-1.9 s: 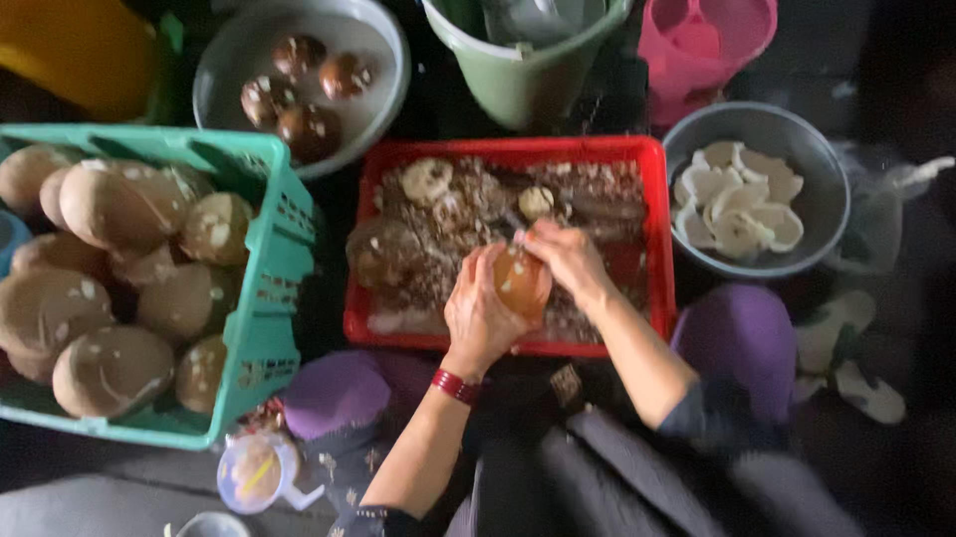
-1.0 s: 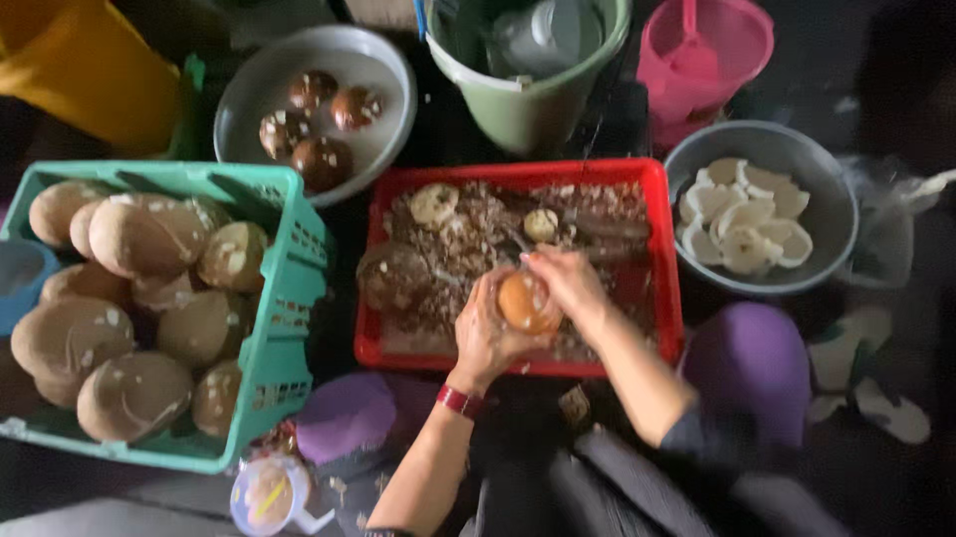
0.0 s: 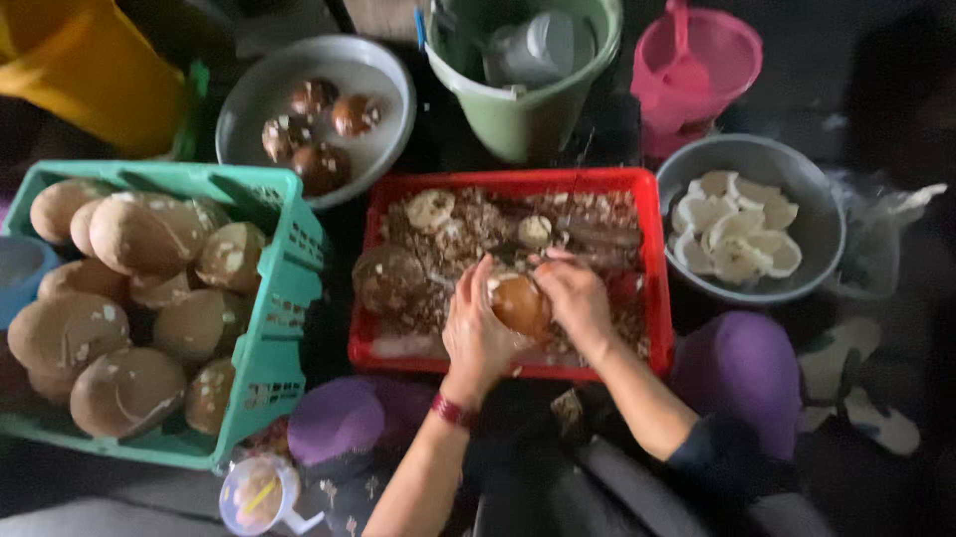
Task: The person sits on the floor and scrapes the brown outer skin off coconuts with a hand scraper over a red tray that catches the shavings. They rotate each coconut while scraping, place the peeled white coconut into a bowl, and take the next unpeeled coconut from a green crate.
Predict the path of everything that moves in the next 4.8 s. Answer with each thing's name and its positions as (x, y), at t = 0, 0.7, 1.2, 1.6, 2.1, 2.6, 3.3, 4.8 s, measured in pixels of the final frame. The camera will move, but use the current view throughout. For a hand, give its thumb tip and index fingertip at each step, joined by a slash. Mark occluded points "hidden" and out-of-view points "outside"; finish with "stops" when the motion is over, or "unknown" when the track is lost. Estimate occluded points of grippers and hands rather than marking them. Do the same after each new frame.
metal hand scraper: (544, 258) (520, 250) (530, 249) (517, 243) hidden hidden hidden (533, 248)
left hand: (536, 337)/(487, 266) (534, 348)/(505, 278) (535, 349)/(517, 266) (529, 341)/(504, 271) (534, 327)/(503, 257) (529, 341)/(501, 272) (524, 318)/(502, 265) (531, 333)/(509, 270)
right hand: (536, 289)/(530, 285) (516, 266)/(505, 260) (539, 260)/(526, 262) (520, 269)/(511, 272) (509, 293)/(507, 278) (507, 285)/(511, 251) (500, 289)/(505, 281) (525, 273)/(520, 270)

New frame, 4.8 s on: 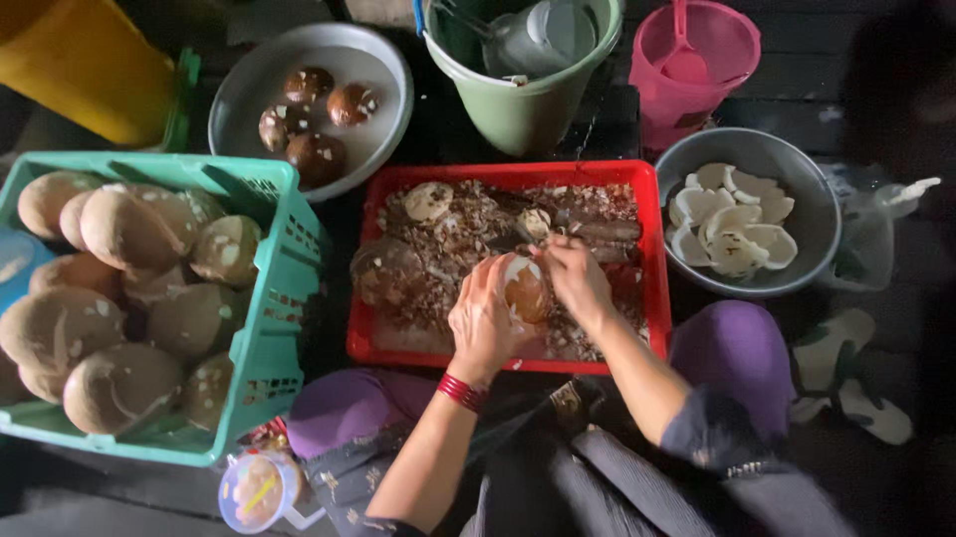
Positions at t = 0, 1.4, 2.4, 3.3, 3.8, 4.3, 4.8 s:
coconut with white flesh: (523, 291) (519, 295) (505, 302) (510, 300) (502, 299) (518, 299) (502, 300)
metal hand scraper: (532, 239) (550, 234) (534, 247) (515, 241) (465, 303) (526, 277) (448, 289)
left hand: (529, 325)/(507, 261) (533, 326)/(502, 263) (527, 327)/(467, 259) (531, 327)/(495, 271) (524, 302)/(500, 259) (550, 330)/(506, 266) (489, 297)/(503, 262)
right hand: (524, 264)/(519, 261) (529, 253)/(526, 253) (551, 262)/(535, 259) (514, 280)/(517, 283) (501, 293)/(498, 268) (536, 288)/(532, 285) (495, 286)/(502, 277)

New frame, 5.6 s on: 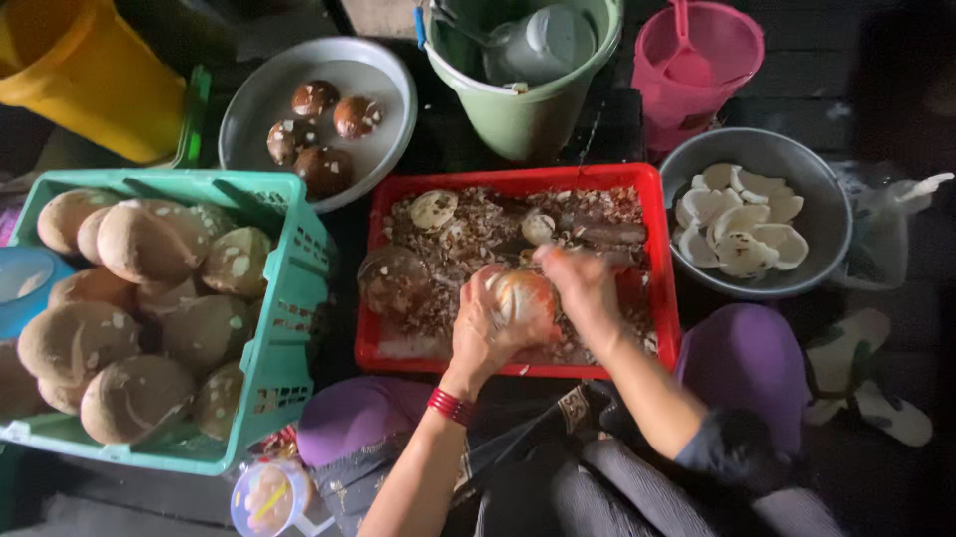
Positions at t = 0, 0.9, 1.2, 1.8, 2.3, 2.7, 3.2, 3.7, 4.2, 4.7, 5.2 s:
metal hand scraper: (538, 242) (546, 243) (534, 239) (483, 297) (552, 252) (549, 251) (504, 279) (530, 249) (521, 250) (542, 249) (518, 242)
left hand: (544, 336)/(496, 273) (549, 345)/(508, 275) (544, 324)/(508, 263) (538, 304)/(506, 250) (540, 311)/(518, 258) (542, 332)/(519, 262) (548, 315)/(516, 255) (545, 322)/(520, 260) (552, 332)/(518, 276) (554, 328)/(531, 259) (542, 340)/(508, 278)
right hand: (544, 271)/(530, 274) (546, 271)/(535, 270) (536, 265)/(523, 271) (523, 292)/(521, 279) (528, 280)/(526, 273) (525, 283)/(524, 270) (531, 289)/(527, 268) (540, 267)/(527, 267) (518, 268)/(506, 281) (551, 253)/(537, 259) (520, 264)/(512, 277)

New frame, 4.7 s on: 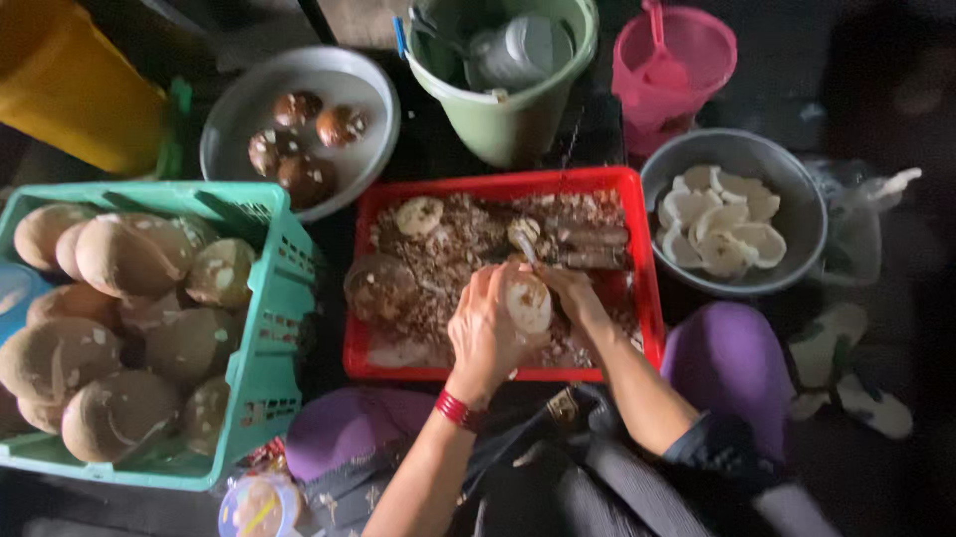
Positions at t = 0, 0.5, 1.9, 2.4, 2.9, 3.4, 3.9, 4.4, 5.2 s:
coconut with white flesh: (524, 304) (510, 308) (511, 308) (515, 301) (503, 300) (510, 310) (503, 302) (512, 304) (514, 305)
metal hand scraper: (527, 249) (502, 242) (510, 251) (532, 247) (477, 287) (530, 253) (535, 272) (508, 251) (527, 255)
left hand: (540, 327)/(515, 259) (529, 340)/(494, 278) (536, 339)/(501, 273) (535, 332)/(501, 271) (537, 312)/(524, 262) (537, 340)/(506, 270) (533, 314)/(500, 255) (533, 326)/(505, 269) (538, 332)/(503, 272)
right hand: (536, 253)/(523, 259) (505, 264)/(498, 278) (519, 269)/(515, 272) (534, 268)/(524, 281) (514, 286)/(517, 272) (523, 289)/(516, 280) (518, 287)/(512, 271) (515, 271)/(508, 284) (542, 260)/(527, 266)

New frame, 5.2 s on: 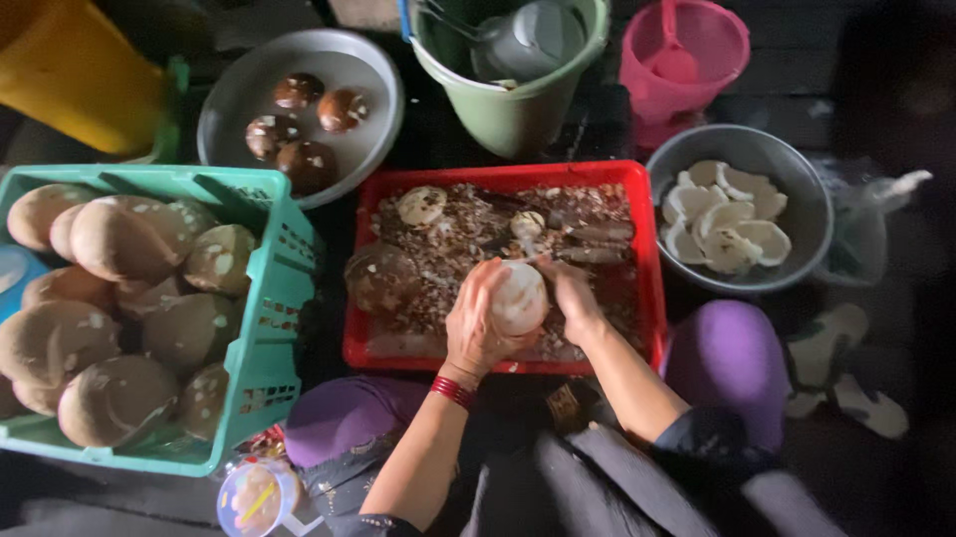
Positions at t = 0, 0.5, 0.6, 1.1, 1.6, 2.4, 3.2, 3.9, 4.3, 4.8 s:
coconut with white flesh: (515, 298) (514, 293) (521, 295) (451, 272) (471, 271) (471, 252) (469, 263) (476, 266) (424, 321) (358, 151)
large knife: (566, 228) (566, 228) (566, 228) (565, 224) (562, 233) (508, 288) (498, 262) hidden hidden hidden
left hand: (539, 326)/(505, 265) (544, 316)/(513, 261) (549, 319)/(518, 260) (404, 277)/(442, 251) (423, 266)/(468, 248) (429, 252)/(460, 231) (459, 275)/(438, 231) (486, 300)/(460, 239) (379, 318)/(460, 282) (368, 141)/(334, 130)
right hand: (543, 253)/(528, 259) (532, 263)/(524, 260) (538, 259)/(538, 255) (584, 234)/(576, 211) (574, 238)/(585, 215) (517, 328)/(535, 333) (520, 301)/(534, 306) (519, 259)/(480, 214) (540, 262)/(509, 253) (365, 147)/(370, 138)

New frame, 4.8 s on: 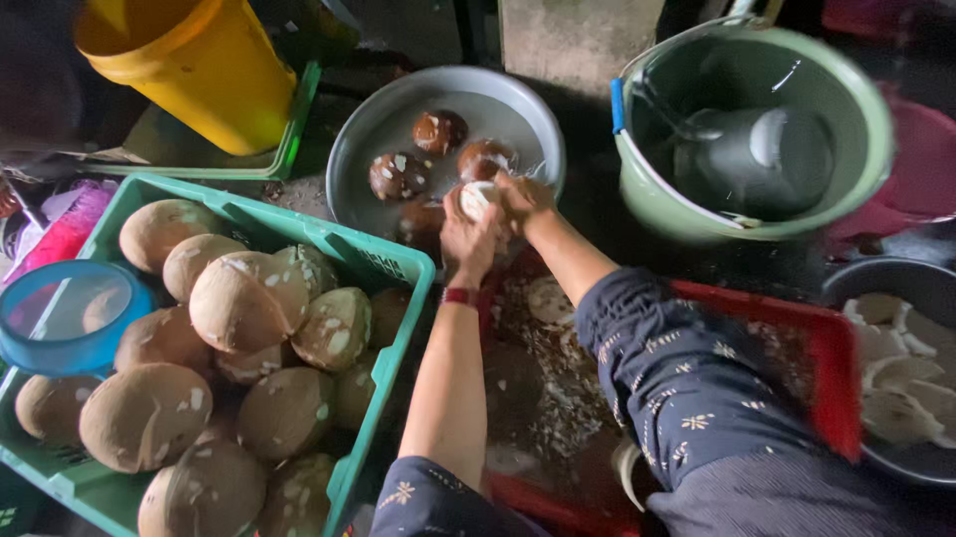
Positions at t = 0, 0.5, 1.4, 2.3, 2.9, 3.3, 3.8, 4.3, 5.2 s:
coconut with white flesh: (478, 201) (468, 216) (585, 258) (714, 380) (622, 346) (711, 379) (946, 336) hidden hidden
wet brown coconut: (485, 161) (485, 161) (485, 161) (485, 161) (485, 161) (485, 161) (485, 161) (485, 161) (497, 142)
left hand: (496, 198)/(460, 177) (453, 228)/(452, 237) (526, 270)/(542, 237) (684, 413)/(722, 346) (632, 363)/(620, 314) (715, 395)/(699, 351) (641, 374)/(628, 316) (467, 337)/(466, 289) (455, 333)/(452, 287)
right hand: (485, 196)/(490, 185) (488, 183)/(495, 180) (596, 251)/(592, 248) (752, 399)/(734, 371) (876, 338)/(875, 345) (757, 405)/(741, 361) outside/(923, 318) (570, 250)/(563, 245) (536, 123)/(526, 117)

